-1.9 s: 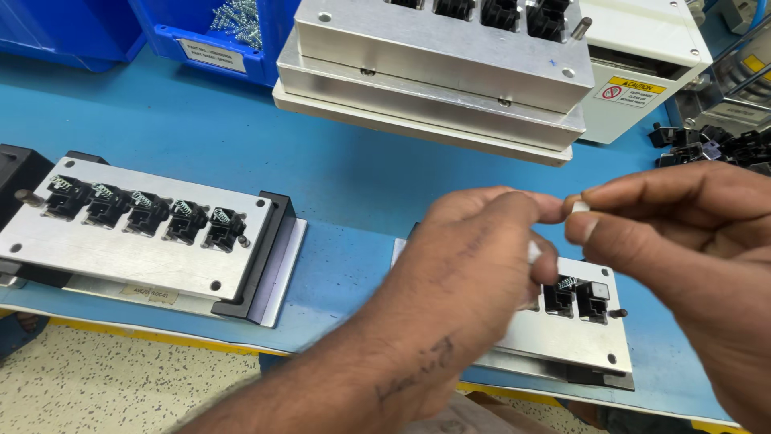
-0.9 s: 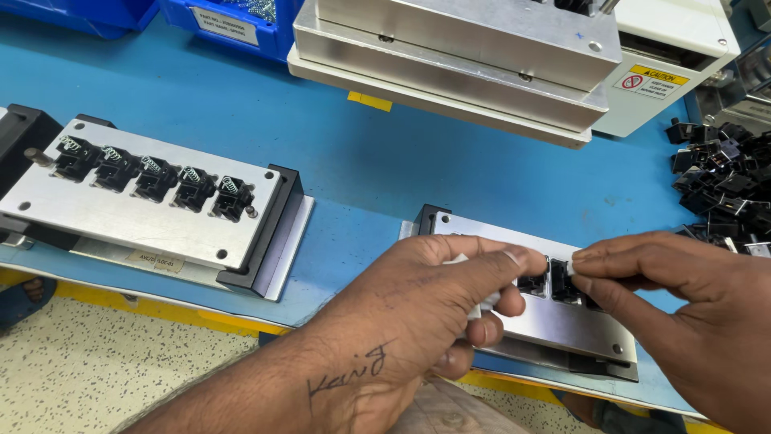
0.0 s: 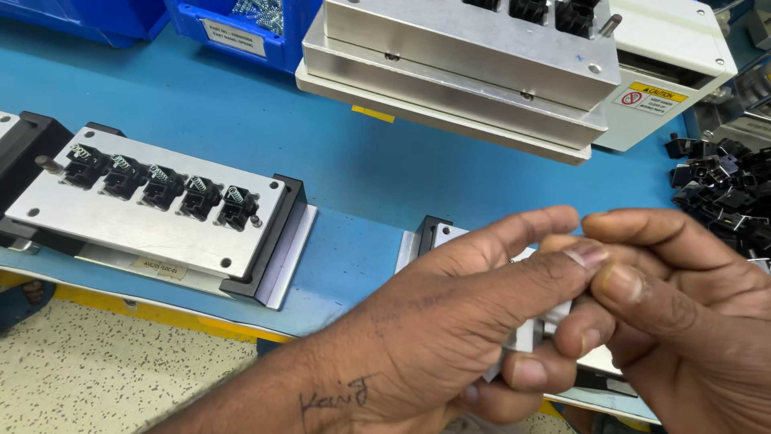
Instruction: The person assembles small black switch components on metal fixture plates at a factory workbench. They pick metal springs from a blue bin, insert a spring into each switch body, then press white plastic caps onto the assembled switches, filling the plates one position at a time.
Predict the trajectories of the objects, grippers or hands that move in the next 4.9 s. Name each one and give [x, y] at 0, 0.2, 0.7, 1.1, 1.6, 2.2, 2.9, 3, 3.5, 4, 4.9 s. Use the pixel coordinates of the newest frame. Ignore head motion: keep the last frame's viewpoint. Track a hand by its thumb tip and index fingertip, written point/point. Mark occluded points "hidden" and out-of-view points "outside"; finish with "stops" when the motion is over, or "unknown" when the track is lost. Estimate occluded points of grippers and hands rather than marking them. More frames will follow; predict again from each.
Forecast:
handful of white plastic caps: [530, 329] [472, 263] [411, 241] [430, 262] [470, 274] [461, 367] [433, 311] [432, 305] [442, 320] [432, 338] [405, 275]
white plastic cap: hidden [656, 222] [552, 265] [546, 269] [537, 275] stops
white plastic cap: hidden hidden hidden [459, 217] [540, 220] [537, 283] [507, 259] [507, 258] [503, 267] stops
left hand: [585, 238]/[586, 237] [493, 199]/[498, 202] [415, 193]/[428, 202] [454, 209]/[457, 232] [523, 224]/[524, 243] [507, 310]/[504, 328] [452, 244]/[479, 283] [446, 242]/[473, 289] [462, 251]/[479, 310] [478, 270]/[486, 297] [400, 227]/[430, 242]
right hand: [623, 274]/[599, 237] [680, 214]/[669, 215] [577, 282]/[566, 271] [587, 312]/[555, 281] [586, 264]/[571, 230] [548, 303]/[546, 280] [536, 283]/[530, 262] [543, 300]/[522, 269] [498, 296]/[521, 246] [510, 288]/[509, 261] [511, 289]/[481, 259]

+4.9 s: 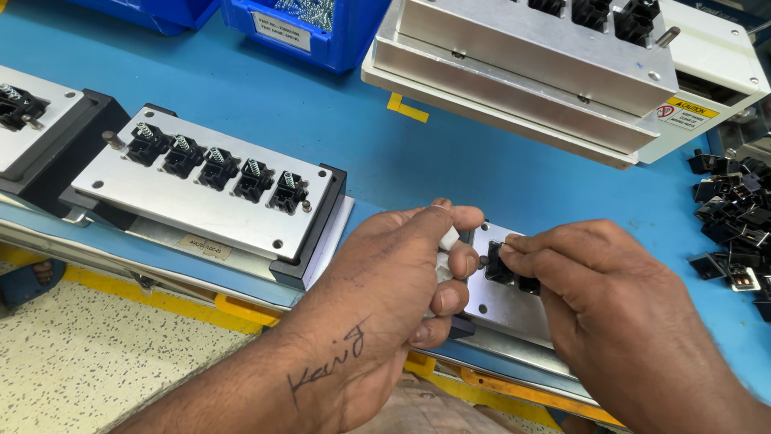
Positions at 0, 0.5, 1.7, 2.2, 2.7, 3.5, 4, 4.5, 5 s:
handful of white plastic caps: [442, 268] hidden [409, 164] [389, 155] [440, 200] [425, 188] [367, 145] [417, 210] [434, 211]
white plastic cap: [448, 237] [488, 241] outside [706, 45] [669, 21] stops
white plastic cap: hidden hidden hidden hidden hidden outside [655, 22] outside outside
left hand: [441, 221]/[466, 238] [481, 211]/[503, 251] [411, 100]/[425, 132] [397, 84]/[418, 114] [451, 113]/[460, 216] [460, 118]/[462, 148] [374, 120]/[380, 114] [413, 122]/[452, 142] [434, 67]/[498, 143]
right hand: [541, 289]/[512, 258] [506, 256]/[528, 220] [703, 63]/[702, 46] [705, 72]/[699, 41] [588, 180]/[614, 119] [678, 53]/[692, 28] [679, 47]/[670, 36] [567, 126]/[576, 85] [535, 91]/[584, 6]

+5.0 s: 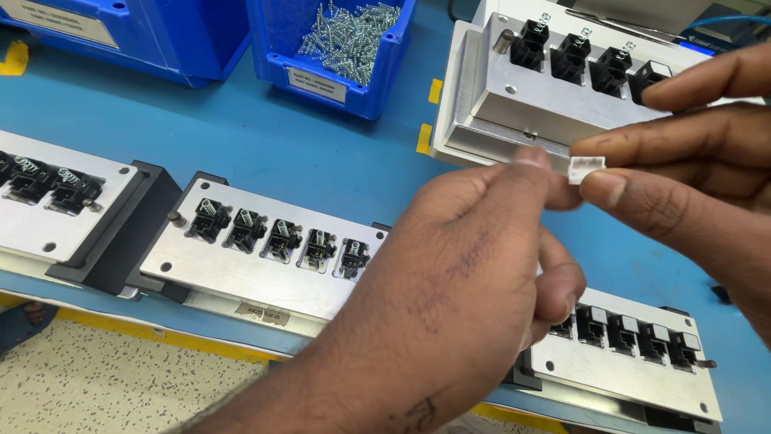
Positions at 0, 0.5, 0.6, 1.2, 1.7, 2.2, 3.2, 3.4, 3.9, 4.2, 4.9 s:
handful of white plastic caps: [513, 282] [534, 284] [489, 260] [451, 197] [441, 221] [425, 259] [404, 237] [421, 199] [458, 207] [476, 236] hidden
white plastic cap: [585, 169] [663, 58] [673, 43] [625, 57] [624, 65] [618, 55] stops
white plastic cap: hidden hidden hidden hidden hidden hidden outside [615, 8] [572, 38] stops
left hand: [530, 163]/[581, 223] [550, 211]/[590, 256] [501, 201]/[539, 233] [458, 188]/[463, 184] [444, 201]/[469, 194] [427, 198]/[494, 190] [433, 195]/[446, 198] [424, 177]/[436, 168] [463, 177]/[477, 173] [475, 179]/[503, 203] [559, 119]/[583, 191]
right hand: [604, 167]/[644, 87] [620, 138]/[619, 127] [635, 78]/[643, 67] [649, 69]/[646, 57] [658, 80]/[646, 83] [463, 259]/[461, 210] [609, 50]/[616, 37] [620, 63]/[620, 50] [607, 73]/[592, 52] [604, 102]/[604, 64] [591, 144]/[575, 132]

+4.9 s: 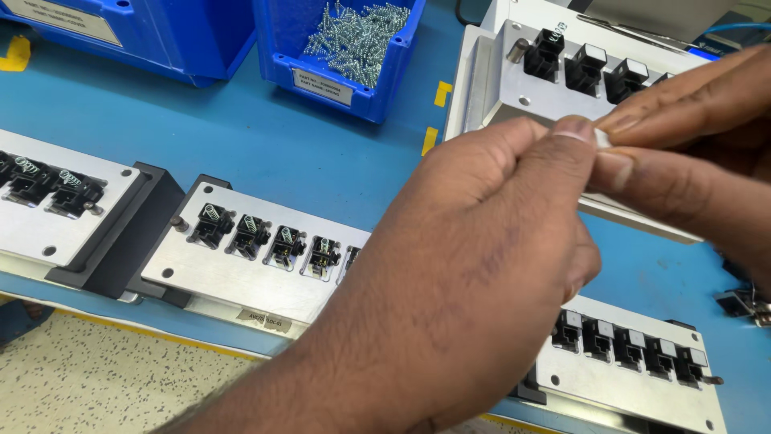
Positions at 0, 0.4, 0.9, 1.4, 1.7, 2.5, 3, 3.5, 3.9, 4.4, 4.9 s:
handful of white plastic caps: hidden hidden hidden [418, 263] [421, 281] [333, 371] [266, 349] [276, 310] [279, 356] [213, 307] [165, 274]
white plastic cap: [601, 139] outside [551, 34] [552, 38] [552, 38] [552, 38] [552, 38] [552, 38] [552, 38] [552, 38] hidden
white plastic cap: hidden hidden hidden [443, 243] [459, 244] [374, 251] [368, 250] [356, 256] [356, 256] [356, 256] hidden
white plastic cap: [442, 200] [442, 200] [442, 200] [442, 200] [442, 200] [442, 200] [442, 200] [442, 200] [457, 195] [467, 257] [402, 255]
white plastic cap: hidden hidden hidden hidden hidden hidden [319, 288] [319, 240] [321, 283] [266, 244] [216, 214]
left hand: [578, 135]/[599, 208] [449, 155]/[448, 178] [456, 159]/[470, 171] [424, 217]/[445, 220] [439, 219]/[459, 220] [332, 313]/[365, 319] [302, 285]/[334, 292] [306, 242]/[331, 259] [302, 282]/[330, 287] [243, 241]/[268, 258] [201, 205]/[224, 222]
right hand: [606, 156]/[589, 144] [599, 25]/[600, 13] [617, 43]/[585, 55] [496, 245]/[487, 179] [463, 258]/[455, 211] [397, 255]/[395, 238] [409, 274]/[402, 253] [431, 283]/[406, 243] [467, 205]/[453, 191] [481, 259]/[484, 258] [413, 277]/[424, 271]

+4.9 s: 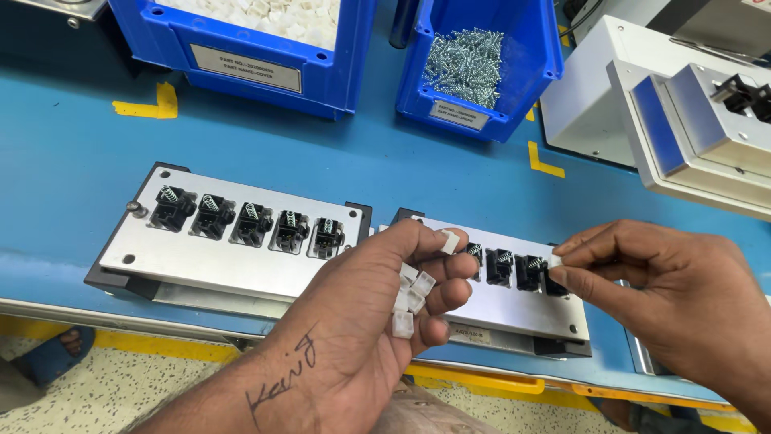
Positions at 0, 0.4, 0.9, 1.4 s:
handful of white plastic caps: [411, 299] [413, 290] [432, 307] [447, 318]
white plastic cap: [554, 260] [533, 261] hidden hidden
white plastic cap: [449, 242] [451, 233] [477, 243] [507, 247]
left hand: [438, 236]/[452, 248] [440, 226]/[449, 243] [467, 247]/[468, 257] [489, 249]/[500, 264]
right hand: [567, 279]/[571, 273] [561, 281]/[548, 270] [562, 284]/[533, 260] [520, 270]/[509, 240]

